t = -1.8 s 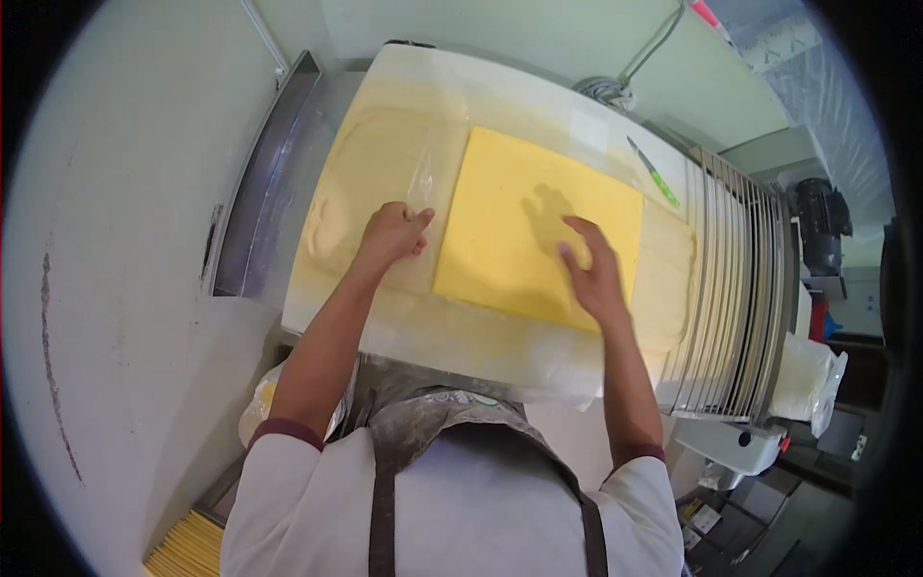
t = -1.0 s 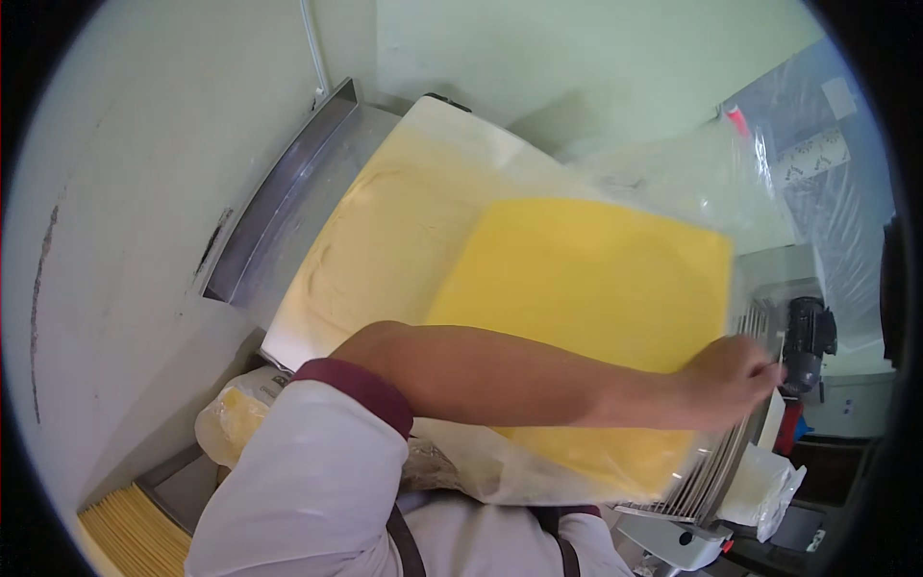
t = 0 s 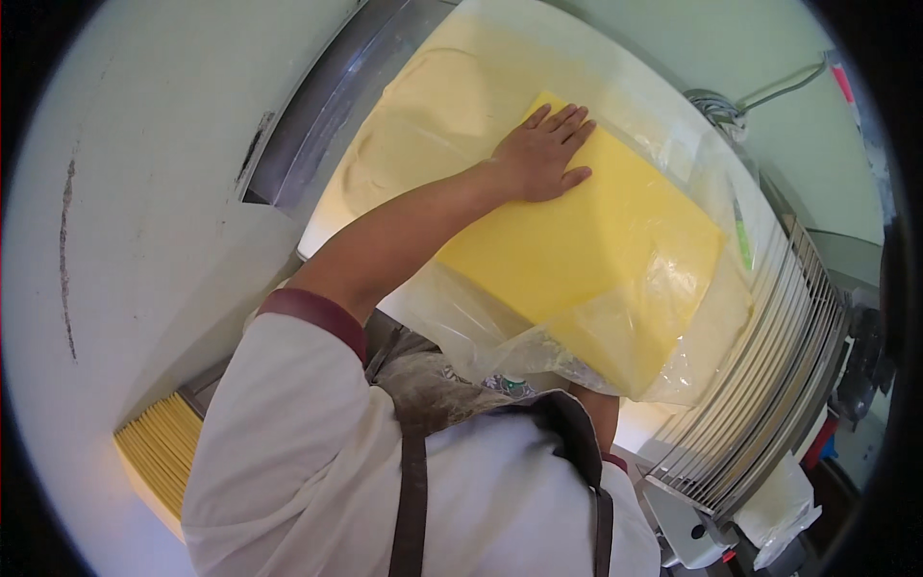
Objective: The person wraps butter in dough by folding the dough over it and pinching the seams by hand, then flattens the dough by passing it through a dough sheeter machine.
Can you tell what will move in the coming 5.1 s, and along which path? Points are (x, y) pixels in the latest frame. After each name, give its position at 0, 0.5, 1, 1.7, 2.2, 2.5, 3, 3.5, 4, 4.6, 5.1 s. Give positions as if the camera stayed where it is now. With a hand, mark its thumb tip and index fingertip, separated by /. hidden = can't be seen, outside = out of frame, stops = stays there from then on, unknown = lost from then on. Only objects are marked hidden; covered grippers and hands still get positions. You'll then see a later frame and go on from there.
yellow butter slab: (584, 242) (591, 248) (602, 250) (603, 240) stops
clear plastic sheet: (577, 260) (583, 265) (599, 264) (620, 282) (619, 244) (532, 169) (120, 211) (287, 357) (334, 316) hidden hidden
pale dough sheet: (433, 144) (433, 144) (433, 144) (433, 144) (433, 144) (433, 144) (433, 144) (433, 144) (433, 144) (433, 144) (709, 372)
left hand: (586, 167)/(589, 118) (561, 153)/(571, 113) (569, 153)/(576, 112) (648, 302)/(686, 294) (706, 180)/(679, 172) (489, 22)/(481, 46) (177, 235)/(185, 215) (297, 379)/(287, 375) (334, 311)/(333, 296) (262, 274)/(264, 262) (712, 287)/(730, 269)
right hand: (609, 365)/(616, 334) (624, 262)/(643, 248) (715, 297)/(723, 294) (651, 382)/(662, 379) (611, 338)/(622, 329) (400, 282)/(400, 262) (88, 394)/(74, 374) (243, 289)/(241, 271) (358, 326)/(358, 310) (554, 378)/(566, 364) (673, 401)/(677, 401)

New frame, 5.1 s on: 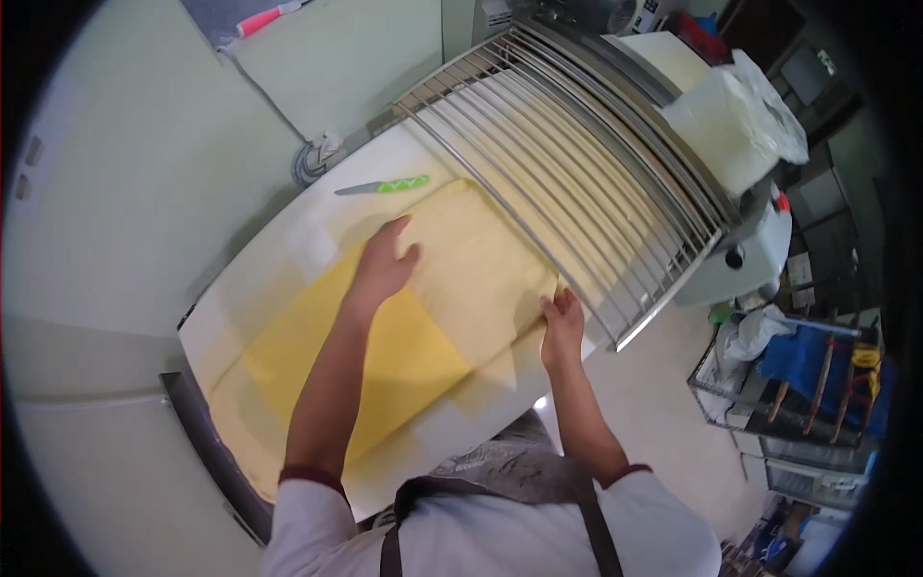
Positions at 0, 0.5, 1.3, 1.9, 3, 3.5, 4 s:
pale dough sheet: (454, 296) (445, 299) (334, 347) (339, 343) (349, 349) (354, 347) (361, 349)
left hand: (413, 246)/(404, 216) (482, 188)/(460, 184) (240, 283)/(251, 279) (316, 330)/(294, 311) (307, 288)/(307, 297) (315, 274)/(317, 283) (330, 265)/(331, 271)
right hand: (540, 293)/(554, 279) (534, 284)/(539, 274) (378, 376)/(361, 359) (291, 298)/(294, 291) (304, 272)/(312, 271) (329, 268)/(337, 269) (340, 258)/(351, 260)

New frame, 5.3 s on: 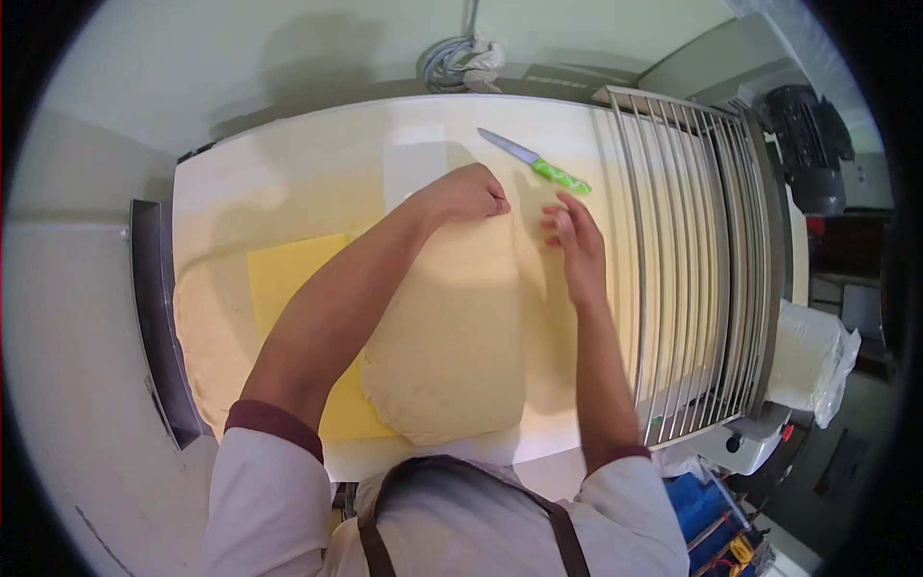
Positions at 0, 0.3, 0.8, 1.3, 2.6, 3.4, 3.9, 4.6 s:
pale dough sheet: (418, 332) (399, 335) (398, 344) (374, 354) (379, 343) (390, 330) (388, 342) (377, 340)
left hand: (499, 202)/(492, 208) (503, 199)/(502, 201) (418, 341)/(417, 330) (386, 409)/(385, 409) (374, 411)/(377, 411) (429, 398)/(429, 384) (430, 391)/(439, 387) (475, 398)/(477, 387)
right hand: (546, 217)/(545, 202) (545, 330)/(546, 320) (444, 426)/(435, 410) (431, 398)/(410, 369) (415, 414)/(408, 421) (453, 399)/(441, 403) (462, 394)/(455, 398) (492, 397)/(488, 399)

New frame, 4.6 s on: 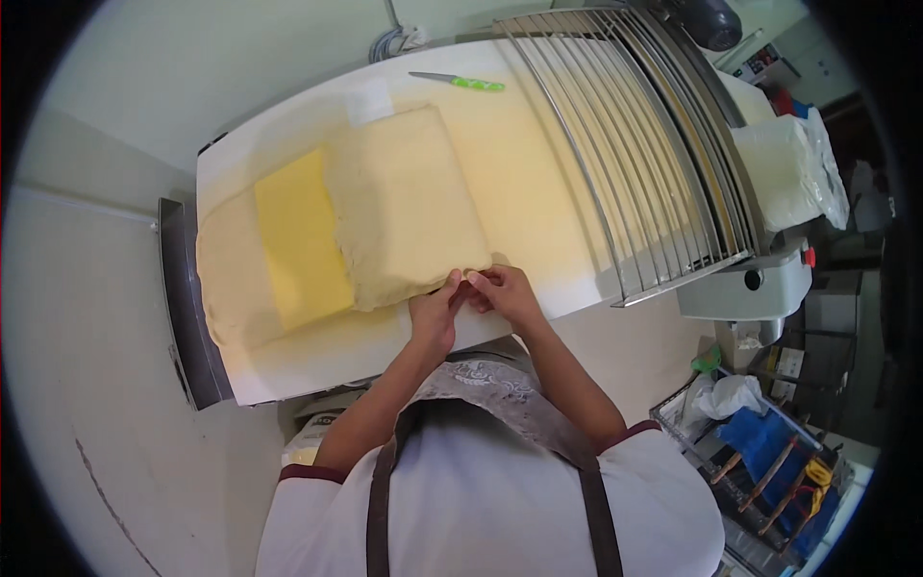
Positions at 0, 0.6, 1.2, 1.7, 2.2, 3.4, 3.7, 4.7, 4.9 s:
pale dough sheet: (361, 226) (362, 225) (301, 249) (265, 254) (338, 210) (347, 213) stops
left hand: (455, 271)/(459, 267) (402, 337)/(408, 330) (227, 304)/(223, 313) (214, 309)/(212, 307) (329, 252)/(320, 234) (320, 154)/(319, 161) (311, 151)/(309, 161) (293, 167)/(291, 175) (284, 171)/(284, 178)
right hand: (473, 269)/(472, 276) (495, 270)/(503, 281) (225, 227)/(216, 204) (208, 223)/(205, 212) (378, 115)/(365, 112) (325, 143)/(342, 148) (322, 147)/(336, 153) (311, 148)/(315, 140) (339, 134)/(336, 118)

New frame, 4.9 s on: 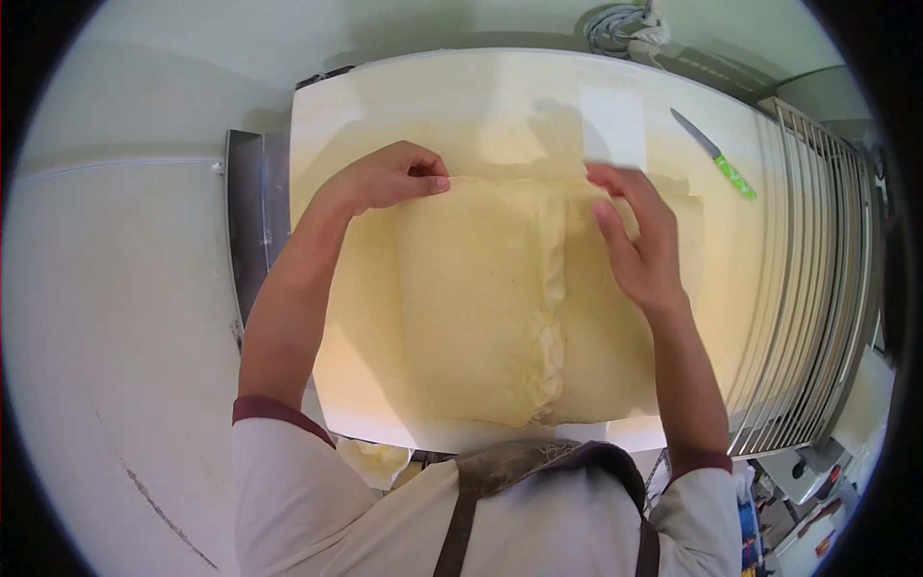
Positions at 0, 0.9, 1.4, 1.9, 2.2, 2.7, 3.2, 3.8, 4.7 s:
pale dough sheet: (545, 299) (558, 295) (574, 321) (589, 349) (584, 344) (578, 359) (578, 359) (569, 352) (546, 339)
left hand: (450, 178)/(444, 185) (476, 162)/(471, 166) (569, 158)/(557, 161) (585, 188)/(587, 150) (583, 219)/(603, 176) (601, 258)/(621, 210) unknown
right hand: (589, 205)/(590, 171) (489, 371)/(536, 292) (509, 368)/(546, 303) (509, 388)/(562, 346) (502, 390)/(542, 358) (500, 387)/(538, 351) (502, 414)/(538, 387) (507, 410)/(531, 389) (536, 401)/(542, 386)

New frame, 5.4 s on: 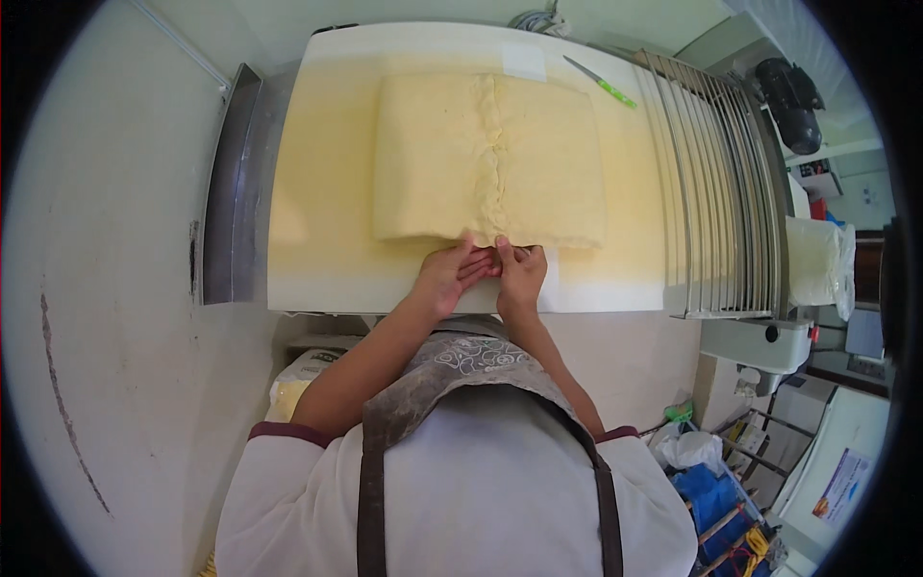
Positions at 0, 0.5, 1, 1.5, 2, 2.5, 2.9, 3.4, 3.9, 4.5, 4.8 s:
left hand: (474, 233)/(479, 241) (452, 227)/(458, 235) (431, 228)/(435, 234) (420, 226)/(423, 232) (398, 229)/(401, 238) (370, 225)/(375, 240) (479, 249)/(472, 209) (485, 215)/(480, 179) (475, 192)/(477, 164) (458, 128)/(468, 113) (464, 116)/(473, 92)
right hand: (496, 232)/(508, 234) (484, 231)/(488, 232) (457, 242)/(457, 236) (441, 233)/(443, 225) (444, 232)/(441, 237) (495, 234)/(481, 248) (498, 230)/(514, 222) (501, 201)/(508, 194) (495, 184)/(502, 179) (490, 140)/(500, 144) (489, 128)/(499, 130)

